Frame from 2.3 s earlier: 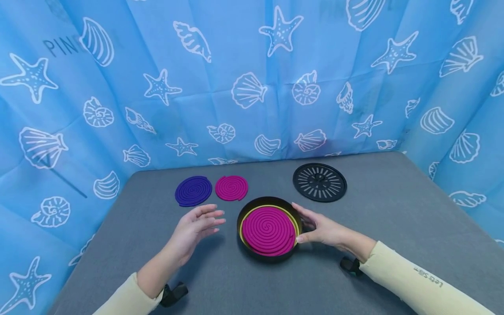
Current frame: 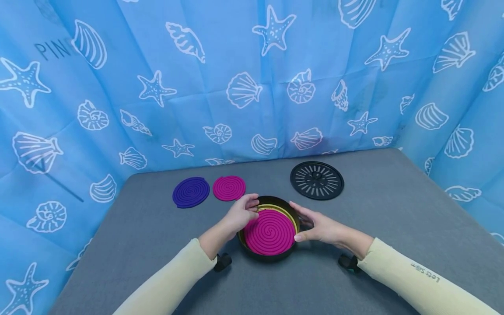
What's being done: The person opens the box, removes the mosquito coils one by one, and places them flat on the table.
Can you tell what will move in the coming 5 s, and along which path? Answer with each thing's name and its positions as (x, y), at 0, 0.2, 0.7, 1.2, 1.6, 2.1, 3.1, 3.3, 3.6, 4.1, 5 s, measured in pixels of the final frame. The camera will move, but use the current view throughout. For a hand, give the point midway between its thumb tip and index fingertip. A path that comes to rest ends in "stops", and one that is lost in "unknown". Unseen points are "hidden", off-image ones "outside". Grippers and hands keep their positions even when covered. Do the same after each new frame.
pink spiral mosquito coil: (269, 232) (270, 232) (270, 231) (270, 230) (270, 229) (271, 228) (249, 208) (239, 207) (225, 207) (206, 205) (173, 203)
left hand: (263, 205) (264, 206) (264, 203) (265, 203) (265, 206) (268, 212) (238, 197) (228, 197) (214, 197) (194, 196) (160, 196)

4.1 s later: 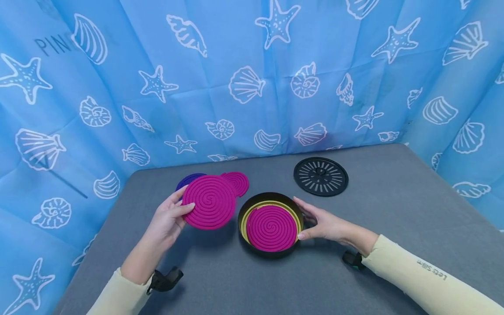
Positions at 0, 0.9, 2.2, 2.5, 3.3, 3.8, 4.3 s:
pink spiral mosquito coil: (209, 202) (175, 200) (147, 196) (144, 194) (143, 194) (148, 192) (148, 195)
left hand: (197, 193) (163, 193) (135, 193) (133, 191) (135, 191) (140, 191) (134, 196)

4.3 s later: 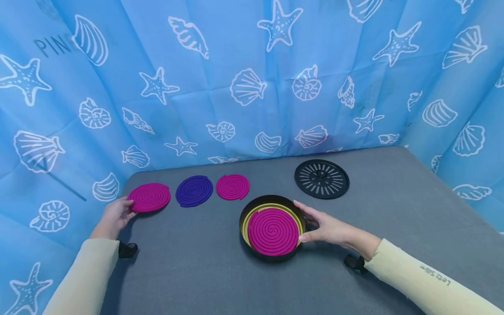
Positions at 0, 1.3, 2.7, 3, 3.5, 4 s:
left hand: (133, 198) (115, 199) (152, 203) (163, 204) (183, 205) (201, 209)

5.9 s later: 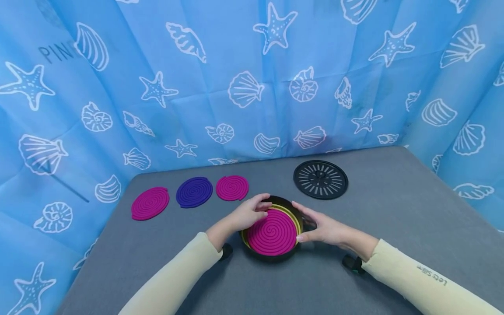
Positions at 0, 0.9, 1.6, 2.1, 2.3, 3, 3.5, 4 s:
pink spiral mosquito coil: (272, 233) (272, 231) (273, 229) (275, 228) (275, 228) (255, 214) (227, 213) (215, 218)
left hand: (274, 204) (272, 196) (273, 198) (277, 208) (277, 212) (250, 199) (221, 199) (209, 205)

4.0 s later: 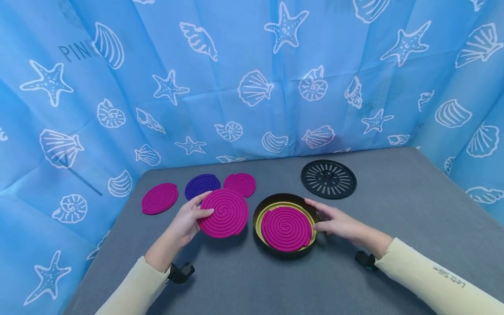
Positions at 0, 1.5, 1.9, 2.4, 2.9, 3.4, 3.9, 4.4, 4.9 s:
pink spiral mosquito coil: (223, 214) (232, 220) stops
left hand: (217, 201) (233, 210) (230, 207) (217, 201) (209, 199) (222, 199) (242, 204) (262, 201) (281, 201)

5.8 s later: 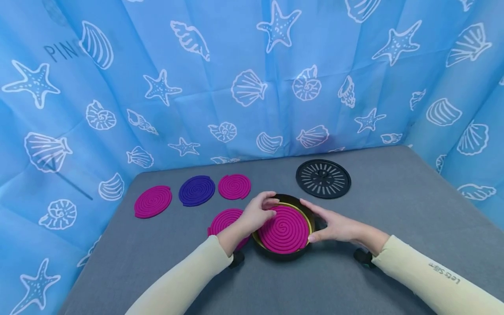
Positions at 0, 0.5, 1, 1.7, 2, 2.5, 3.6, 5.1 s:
pink spiral mosquito coil: (283, 229) (283, 228) (283, 228) (284, 228) (283, 224) (271, 218) (258, 215) (214, 211)
left hand: (281, 202) (278, 199) (279, 204) (281, 210) (277, 207) (264, 202) (249, 203) (205, 202)

